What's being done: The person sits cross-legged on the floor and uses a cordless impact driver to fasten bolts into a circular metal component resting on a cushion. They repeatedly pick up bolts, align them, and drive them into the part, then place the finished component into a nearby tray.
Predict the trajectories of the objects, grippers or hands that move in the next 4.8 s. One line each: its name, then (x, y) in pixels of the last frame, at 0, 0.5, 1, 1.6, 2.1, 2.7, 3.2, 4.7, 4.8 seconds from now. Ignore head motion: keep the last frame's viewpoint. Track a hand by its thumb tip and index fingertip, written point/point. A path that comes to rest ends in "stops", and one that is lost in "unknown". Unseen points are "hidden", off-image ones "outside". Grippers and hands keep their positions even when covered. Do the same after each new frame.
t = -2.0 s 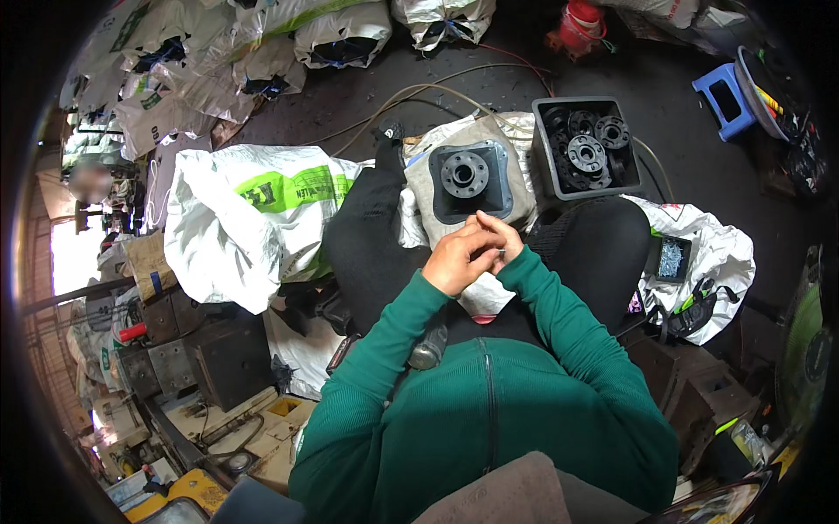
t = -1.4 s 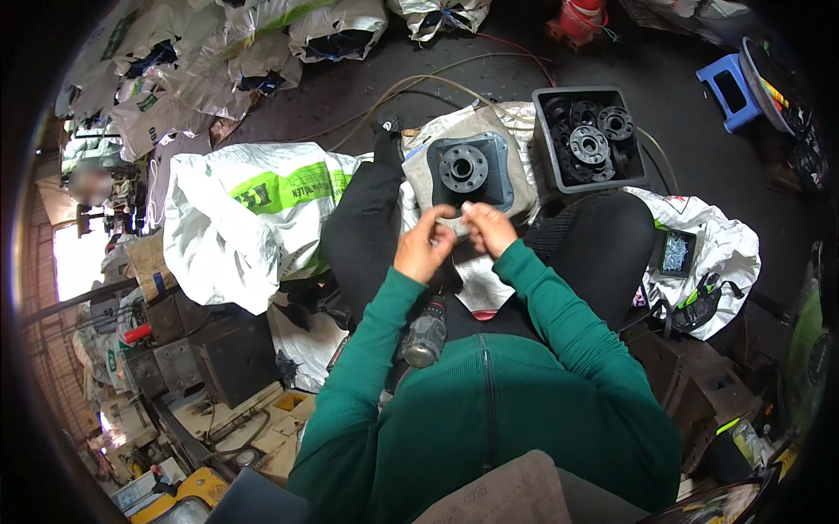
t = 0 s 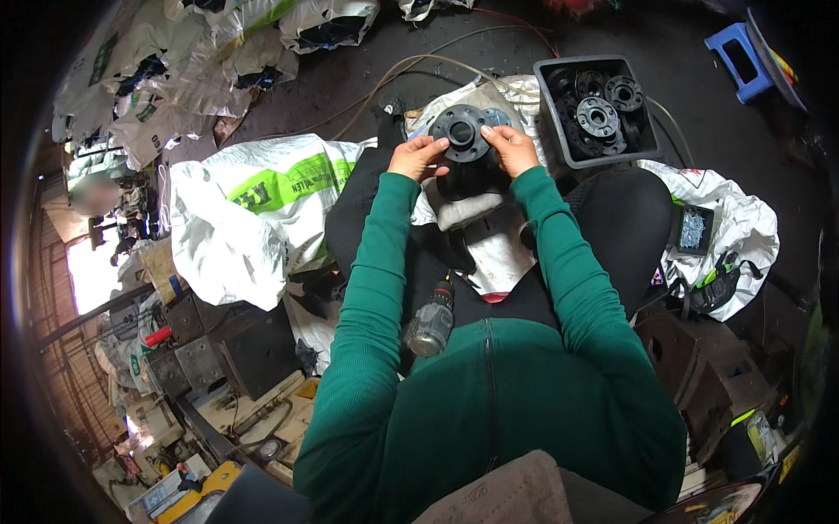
black round flange with holes: (460, 134) (455, 146) (458, 132) (461, 134) (438, 127) (461, 150) (456, 145) (464, 155) (464, 154)
left hand: (446, 142)/(441, 143) (438, 162)/(442, 163) (440, 150)/(447, 149) (438, 149)/(446, 148) (414, 145)/(428, 142) (443, 140)/(445, 140) (437, 137)/(442, 139) (440, 140)/(445, 145) (440, 140)/(446, 146)
right hand: (483, 132)/(483, 140) (476, 155)/(477, 160) (480, 151)/(479, 151) (489, 139)/(482, 142) (468, 148)/(463, 145) (478, 145)/(479, 148) (474, 144)/(471, 150) (479, 152)/(485, 161) (479, 153)/(485, 163)

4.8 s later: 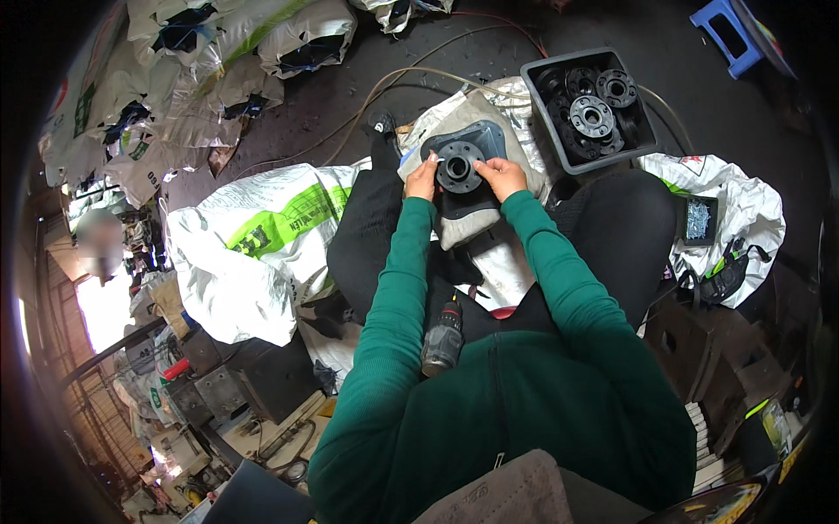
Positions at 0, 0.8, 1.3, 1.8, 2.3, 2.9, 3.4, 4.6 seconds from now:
gray cordless driver: (443, 341) (440, 317) (369, 172) (376, 168) (376, 160) (395, 158) (395, 160) (400, 243)
left hand: (433, 154)/(440, 158) (442, 335)/(430, 292) (389, 180)/(387, 186) (397, 176)/(394, 180) (397, 168)/(394, 172) (421, 179)/(403, 161) (426, 174)/(410, 157) (429, 272)/(417, 254)
right hand: (474, 164)/(482, 172) (474, 163)/(484, 167) (473, 163)/(482, 167) (473, 164)/(481, 169) (472, 164)/(481, 168) (471, 167)/(479, 170) (471, 170)/(480, 170) (493, 189)/(466, 177)

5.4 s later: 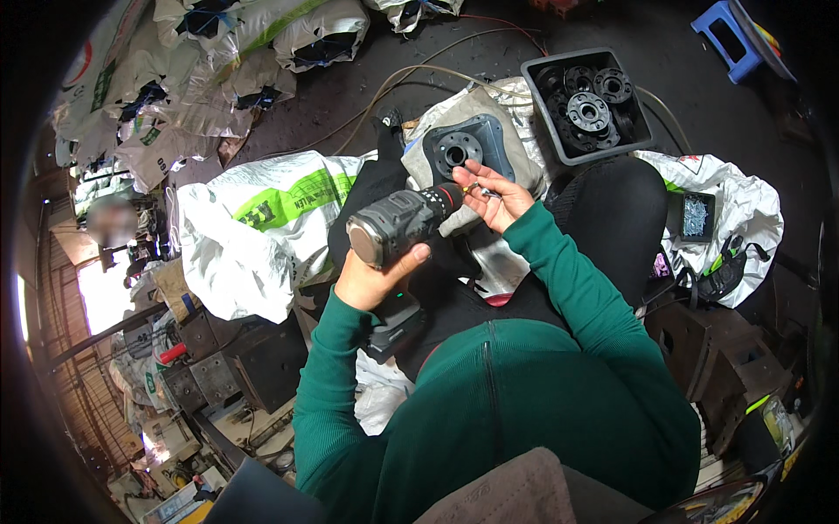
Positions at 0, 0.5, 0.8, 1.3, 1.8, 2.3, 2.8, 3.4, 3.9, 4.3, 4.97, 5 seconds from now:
gray cordless driver: (396, 224) (386, 198) (392, 183) (402, 171) (405, 173) (396, 186) (414, 202) (409, 187) (405, 175) (417, 170) (425, 167) (424, 166)
left hand: (427, 255)/(410, 221) (412, 225)/(396, 199) (415, 205)/(401, 187) (427, 196)/(410, 175) (431, 194)/(413, 174) (425, 206)/(413, 198) (444, 231)/(428, 203) unknown
right hand: (482, 178)/(467, 166) (488, 179)/(479, 174) (490, 162)/(487, 160) (478, 166)/(480, 167) (474, 165)/(478, 167) (481, 156)/(482, 156) (499, 151)/(470, 159) (479, 168)/(467, 163) (494, 162)/(489, 163) (477, 160)/(475, 164) stops

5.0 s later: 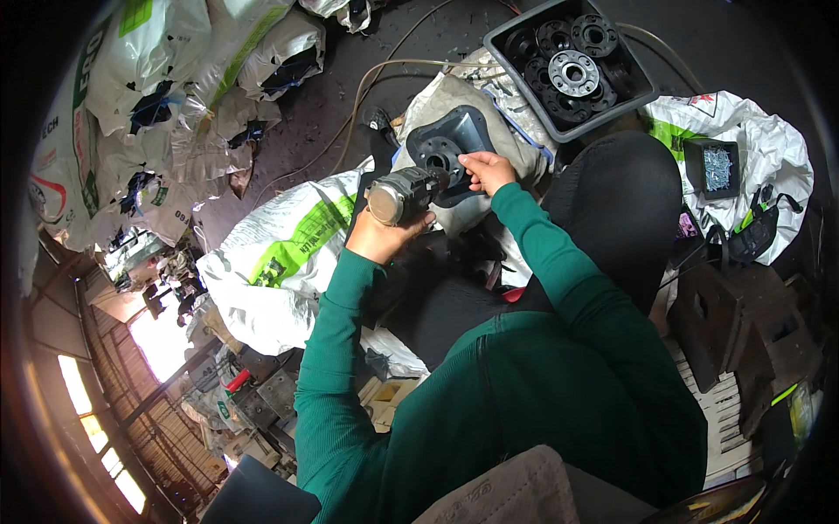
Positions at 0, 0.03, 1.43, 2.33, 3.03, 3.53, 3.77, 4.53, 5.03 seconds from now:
black round flange with holes: (439, 160) (440, 158) (442, 176) (440, 176) (440, 176) (445, 175) (446, 176) (445, 180) (466, 164)
black square plastic base: (450, 152) (450, 152) (455, 169) (454, 165) (454, 165) (454, 165) (454, 165) (454, 165) (463, 160)
gray cordless driver: (401, 195) (401, 194) (362, 219) (385, 258) (381, 253) (391, 200) (396, 190) (405, 182) (420, 258)
left hand: (428, 223)/(414, 198) (428, 223)/(415, 197) (397, 240)/(390, 225) (420, 284)/(399, 251) (414, 277)/(392, 243) (417, 221)/(402, 195) (422, 212)/(406, 186) (413, 217)/(405, 192) (432, 291)/(414, 250)
right hand: (460, 158)/(461, 163) (459, 158)/(461, 162) (468, 160)/(466, 163) (469, 168)/(451, 154) (468, 166)/(450, 157) (471, 159)/(472, 161) (457, 171)/(466, 170) (452, 180)/(463, 176) (463, 153)/(477, 142)

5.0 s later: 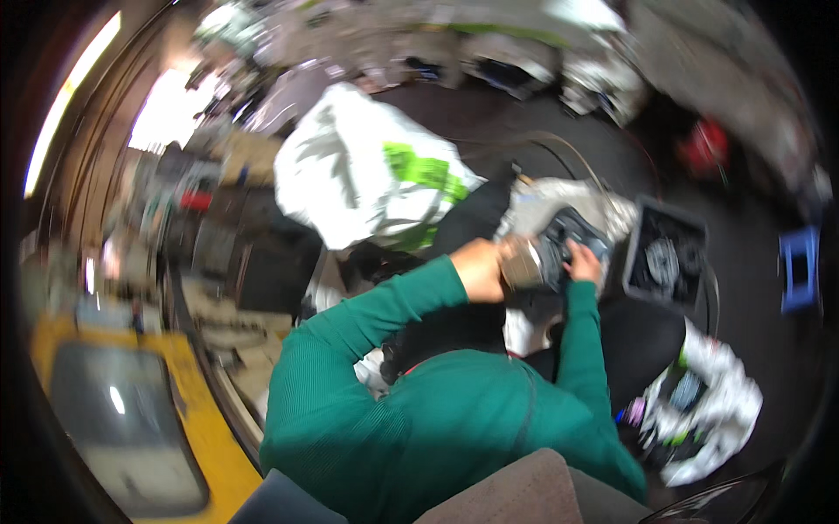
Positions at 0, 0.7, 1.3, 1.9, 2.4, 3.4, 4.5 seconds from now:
black round flange with holes: (556, 249) (480, 263) (417, 275) stops
black square plastic base: (572, 244) (473, 269) (404, 285) stops
gray cordless driver: (527, 263) (422, 342) (481, 339) (496, 341) (484, 344) (466, 341) (466, 347)
left hand: (509, 290)/(528, 256) (465, 361)/(477, 341) (461, 346)/(488, 319) (474, 355)/(499, 321) (462, 357)/(485, 320) (444, 354)/(464, 317) (370, 202)/(366, 205)
right hand: (571, 241)/(577, 244) (396, 285)/(401, 279) (631, 303)/(623, 280) (646, 311)/(633, 290) (632, 284)/(616, 267) (639, 307)/(625, 289) (584, 303)/(577, 296)

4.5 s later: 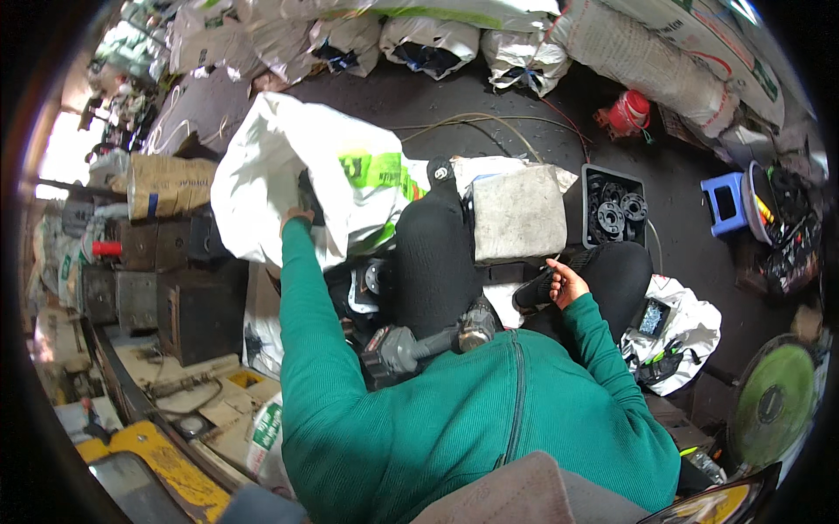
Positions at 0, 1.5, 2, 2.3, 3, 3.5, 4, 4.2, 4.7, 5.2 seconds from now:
gray cordless driver: (472, 330) (472, 330) (462, 333) (461, 327) (500, 235) (503, 241) (499, 240) (510, 252) (495, 213) (486, 180)
black round flange with holes: (610, 216) (609, 219) (519, 204) (513, 206) (520, 203) (520, 203) (520, 203) (520, 203) (513, 206) (502, 208)
handful of small silver screws: hidden hidden hidden hidden (549, 241) (537, 236) (533, 233) (531, 234) hidden hidden
left hand: (306, 209)/(300, 213) (531, 256)/(545, 239) (431, 355)/(448, 314) (442, 341)/(458, 300) (515, 266)/(506, 248) (519, 270)/(505, 247) (511, 268)/(503, 242) (509, 270)/(518, 235) (507, 241)/(495, 209) (495, 206)/(484, 188)
right hand: (559, 266)/(549, 261) (605, 233)/(606, 226) (533, 195)/(534, 205) (523, 201)/(531, 208) (553, 223)/(542, 215) (545, 216)/(540, 211) (540, 214)/(534, 210) (537, 217)/(531, 213) (535, 218)/(526, 214) (517, 210)/(518, 216)

